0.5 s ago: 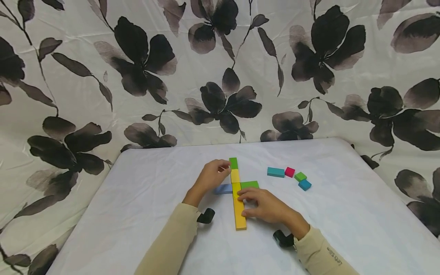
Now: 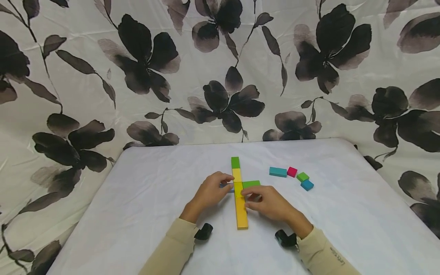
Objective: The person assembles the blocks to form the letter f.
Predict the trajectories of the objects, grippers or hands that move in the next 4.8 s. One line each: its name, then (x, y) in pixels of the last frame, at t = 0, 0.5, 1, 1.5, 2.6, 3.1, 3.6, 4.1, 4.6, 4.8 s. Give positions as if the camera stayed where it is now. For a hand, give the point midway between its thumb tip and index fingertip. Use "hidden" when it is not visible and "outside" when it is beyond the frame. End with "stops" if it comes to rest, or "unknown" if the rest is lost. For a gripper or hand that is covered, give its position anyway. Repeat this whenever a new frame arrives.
left hand: (227, 181) (228, 194) (230, 205) (231, 211) (234, 217) (235, 219) unknown
right hand: (236, 199) (244, 192) (252, 186) (257, 183) (266, 168) (268, 166) (265, 169) stops

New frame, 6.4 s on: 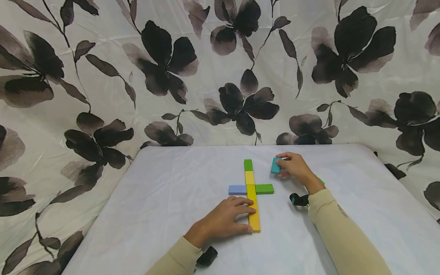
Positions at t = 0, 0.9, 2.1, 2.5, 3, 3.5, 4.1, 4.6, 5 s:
teal rectangular block: (276, 166) (264, 157) (258, 153) (255, 153) stops
right hand: (269, 158) (259, 151) (256, 149) (252, 149) (250, 150) (250, 151) (251, 153) (252, 154) (258, 152)

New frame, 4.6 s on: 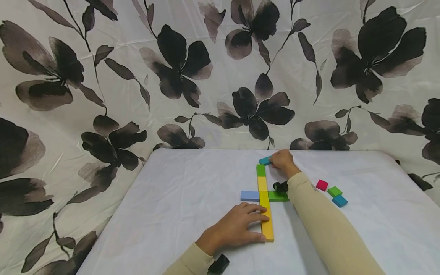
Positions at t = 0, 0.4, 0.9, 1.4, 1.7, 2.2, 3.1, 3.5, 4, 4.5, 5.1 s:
red square block: (322, 185) (322, 185) (322, 185) (322, 185) (322, 185) (322, 185) (323, 185) (324, 184) (324, 184) (325, 179) (326, 174)
right hand: (265, 158) (271, 157) (280, 157) (287, 163) (295, 165) (313, 165) (315, 177) (313, 181) (310, 182) (313, 175) (315, 169)

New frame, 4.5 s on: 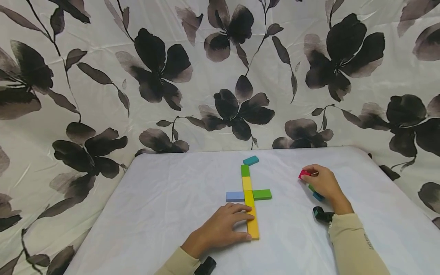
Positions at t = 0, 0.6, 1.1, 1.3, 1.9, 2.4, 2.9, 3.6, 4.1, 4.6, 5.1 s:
red square block: (304, 175) (304, 170) (302, 169) (300, 168) (290, 167) (282, 165) (279, 166) (274, 163) (270, 160) (269, 158) (266, 158)
right hand: (294, 172) (295, 166) (294, 163) (292, 164) (282, 164) (274, 164) (271, 164) (267, 161) (264, 158) (262, 157) (259, 156)

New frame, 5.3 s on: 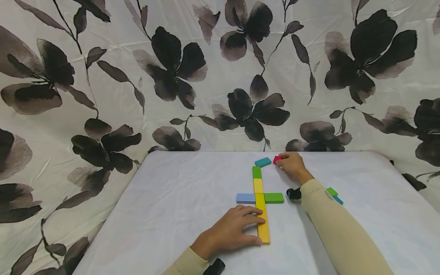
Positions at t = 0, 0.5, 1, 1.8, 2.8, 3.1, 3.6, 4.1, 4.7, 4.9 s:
right hand: (271, 158) (271, 158) (271, 158) (274, 158) (284, 164) (293, 169) (307, 173) (322, 175) (327, 181) (325, 184)

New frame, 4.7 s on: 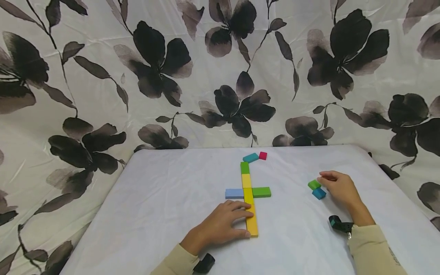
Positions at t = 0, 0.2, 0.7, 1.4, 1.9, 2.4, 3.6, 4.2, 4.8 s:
green square block: (314, 185) (314, 185) (313, 185) (313, 184) (312, 184) (314, 182) (317, 174) (312, 172) (294, 169)
right hand: (311, 174) (309, 178) (307, 182) (304, 181) (303, 180) (306, 177) (311, 168) (305, 167) (286, 165)

